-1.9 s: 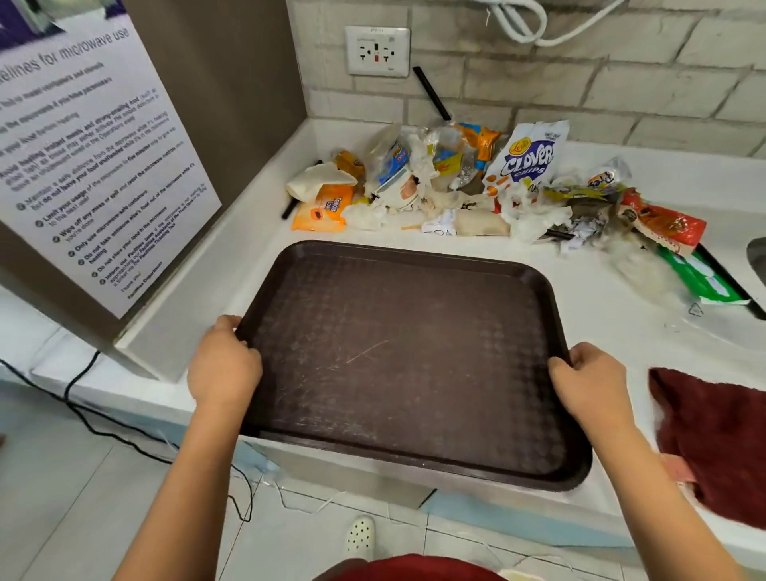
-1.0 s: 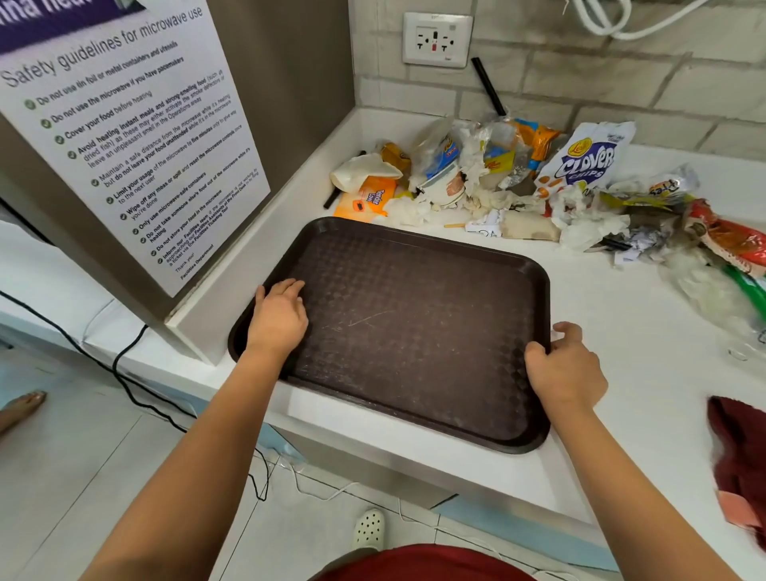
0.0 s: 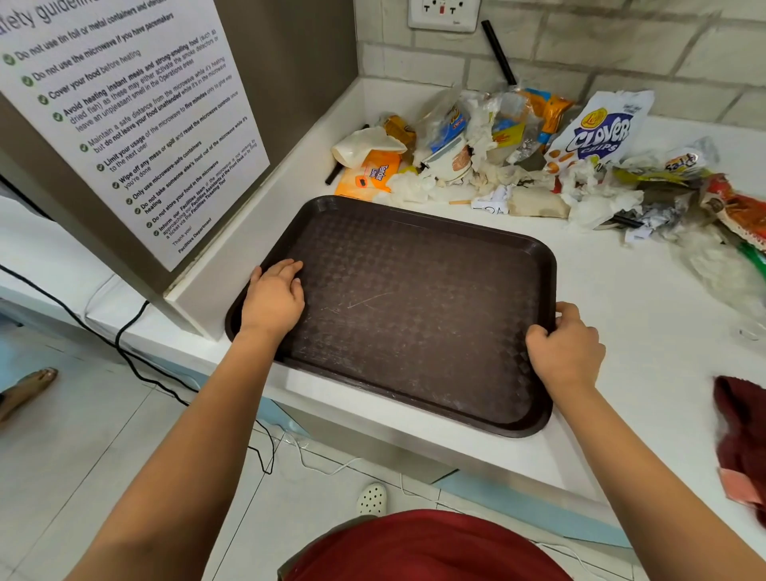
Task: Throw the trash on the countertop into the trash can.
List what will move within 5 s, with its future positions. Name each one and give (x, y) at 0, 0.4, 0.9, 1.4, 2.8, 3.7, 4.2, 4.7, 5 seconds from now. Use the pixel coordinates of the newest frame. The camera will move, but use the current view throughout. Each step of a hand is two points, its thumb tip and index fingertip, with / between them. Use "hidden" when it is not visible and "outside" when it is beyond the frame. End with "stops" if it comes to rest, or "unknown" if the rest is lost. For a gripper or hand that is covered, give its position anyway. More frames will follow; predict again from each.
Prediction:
crumpled white tissue: (416, 187) (416, 187) (416, 187) (416, 187) (432, 195) (442, 170) (538, 286) outside outside
crushed beige cup: (537, 202) (537, 202) (537, 202) (537, 202) (525, 207) (591, 198) (713, 329) outside outside
left hand: (293, 277)/(295, 259) (295, 274)/(297, 258) (294, 273)/(298, 257) (337, 265)/(337, 251) (411, 196)/(421, 179) (446, 180)/(446, 158) (528, 313)/(546, 284) outside outside
right hand: (542, 326)/(555, 308) (543, 323)/(556, 305) (542, 322)/(553, 304) (542, 324)/(551, 306) (535, 214)/(532, 186) (588, 197)/(595, 193) (712, 327)/(726, 312) outside outside

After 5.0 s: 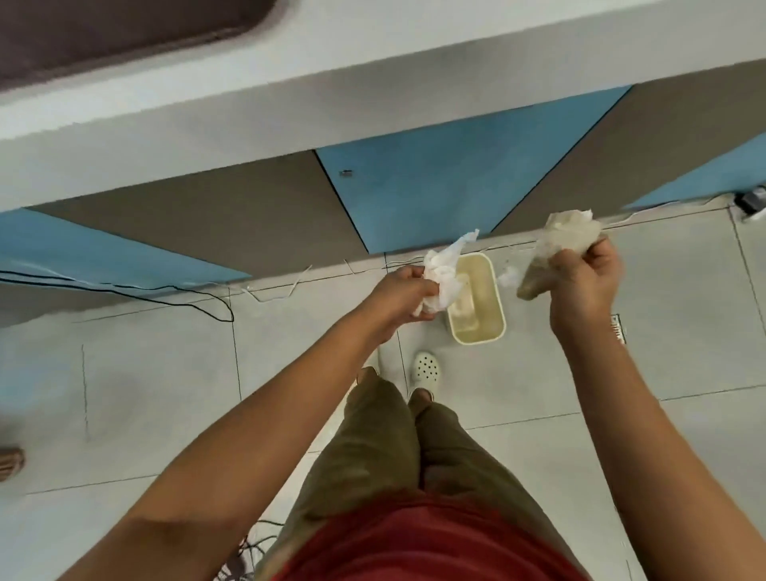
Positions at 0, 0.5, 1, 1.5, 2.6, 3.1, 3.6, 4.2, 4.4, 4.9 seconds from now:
crumpled white tissue: (444, 273) (447, 292) (463, 288) stops
crushed beige cup: (559, 248) (509, 306) (490, 311) (468, 318) stops
left hand: (436, 290)/(437, 274) (447, 297)/(446, 290) (462, 290)/(462, 286) (456, 297)/(458, 296) (448, 13)/outside outside outside outside outside outside
right hand: (553, 261)/(561, 242) (502, 317)/(508, 305) (488, 313)/(492, 305) (487, 332)/(491, 320) (512, 102)/(502, 65) outside outside outside outside outside

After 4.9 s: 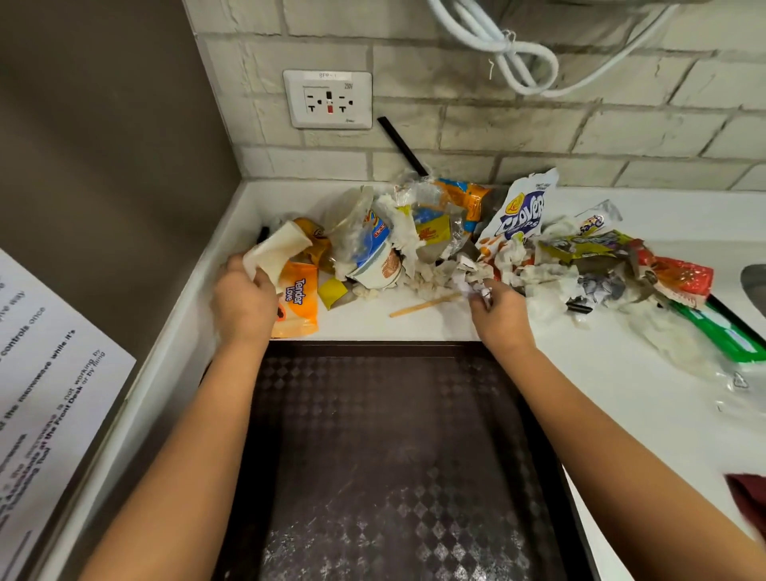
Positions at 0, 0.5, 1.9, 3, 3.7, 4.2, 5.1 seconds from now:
flattened white paper cup: (276, 252) (386, 279) outside outside outside stops
white paper scrap with writing: (476, 281) (534, 317) outside outside outside stops
left hand: (250, 264)/(240, 255) (350, 301)/(351, 282) outside outside outside outside outside
right hand: (476, 291)/(477, 289) (529, 328)/(531, 344) outside outside outside outside outside

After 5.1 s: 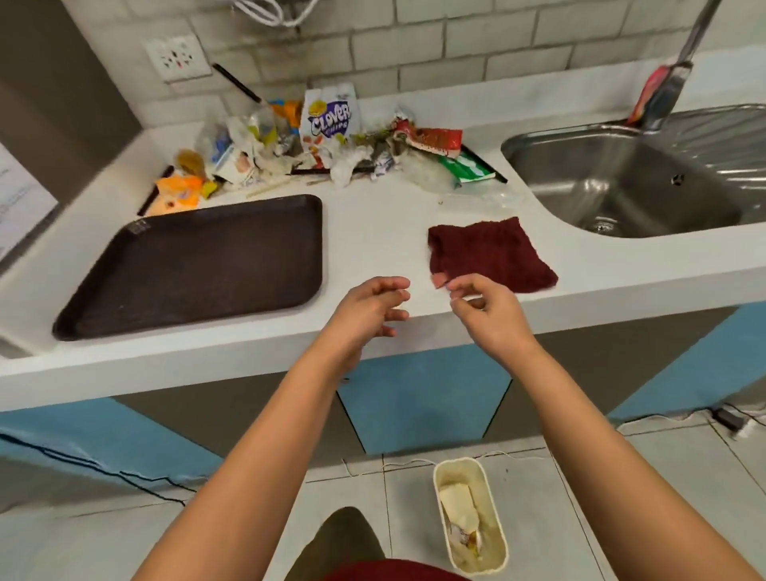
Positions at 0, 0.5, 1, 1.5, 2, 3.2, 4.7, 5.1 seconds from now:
orange Tender Love packet: (176, 194) (176, 194) (176, 194) (174, 194) (188, 204) (152, 163) (444, 443) (429, 477)
thick black straw: (326, 170) (326, 170) (326, 170) (326, 170) (333, 167) (299, 106) (574, 395) (525, 483)
left hand: (404, 290)/(412, 283) (246, 241)/(253, 231) (148, 193)/(155, 187) (155, 191)/(156, 187) (182, 199)/(161, 190) (137, 166)/(119, 149) (409, 443)/(420, 418) (413, 474)/(425, 453)
right hand: (455, 298)/(444, 289) (331, 242)/(320, 237) (269, 210)/(260, 204) (289, 177)/(287, 174) (311, 169)/(314, 158) (292, 108)/(284, 94) (561, 391)/(571, 384) (519, 484)/(521, 473)

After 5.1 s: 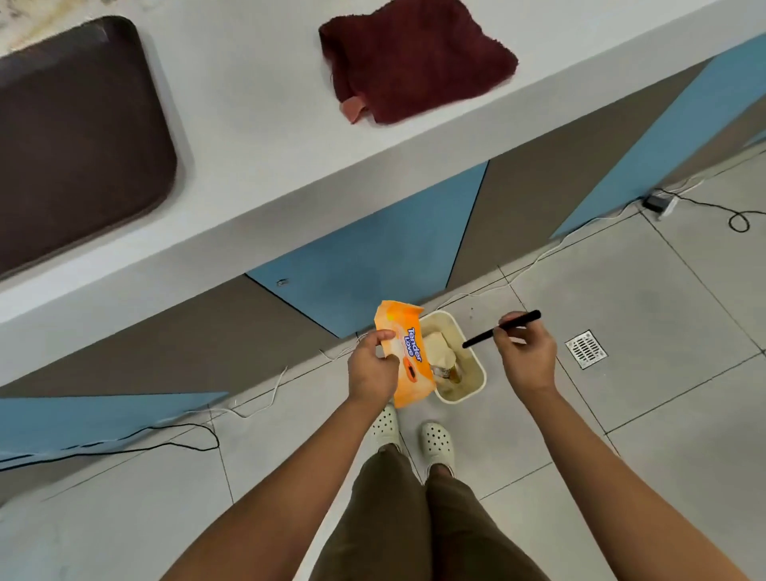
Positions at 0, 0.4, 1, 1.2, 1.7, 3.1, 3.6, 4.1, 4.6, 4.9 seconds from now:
orange Tender Love packet: (406, 351) (420, 362) (443, 357) (447, 365) stops
thick black straw: (502, 328) (484, 369) (464, 361) (456, 355) stops
left hand: (389, 358)/(396, 334) (416, 358)/(421, 339) (442, 361)/(441, 350) (430, 366)/(432, 359) (434, 349)/(439, 340) outside outside outside outside outside
right hand: (497, 333)/(499, 322) (484, 370)/(483, 360) (478, 376)/(477, 356) (481, 387)/(478, 373) (468, 369)/(461, 355) (107, 70)/(64, 47) (36, 35)/(6, 14) outside outside outside

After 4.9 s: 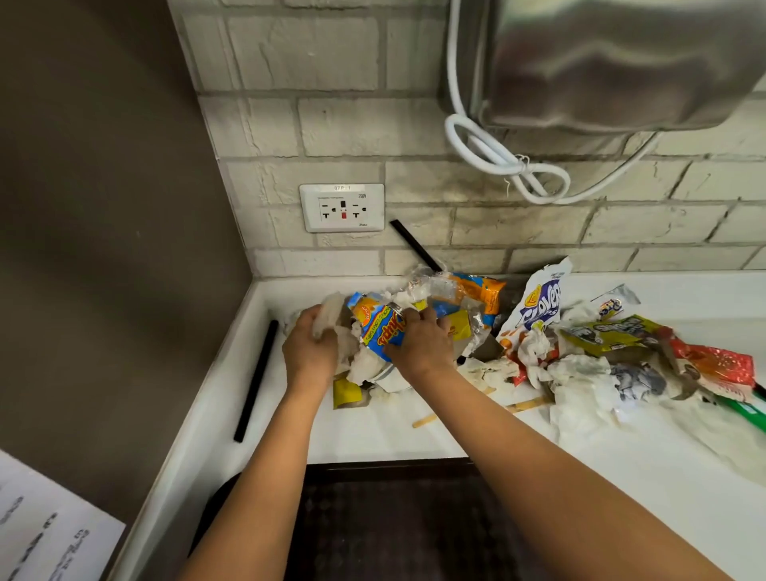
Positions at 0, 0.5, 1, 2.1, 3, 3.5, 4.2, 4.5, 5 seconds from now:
crumpled translucent plastic bag: (332, 326) (301, 325) (374, 355) outside outside outside outside stops
blue chips wrapper: (378, 323) (392, 318) (496, 393) outside outside outside outside stops
left hand: (321, 331)/(323, 307) (311, 336)/(285, 316) (385, 409)/(354, 370) unknown
right hand: (387, 343)/(407, 313) (414, 335)/(409, 306) (533, 423)/(531, 402) outside outside outside outside outside outside

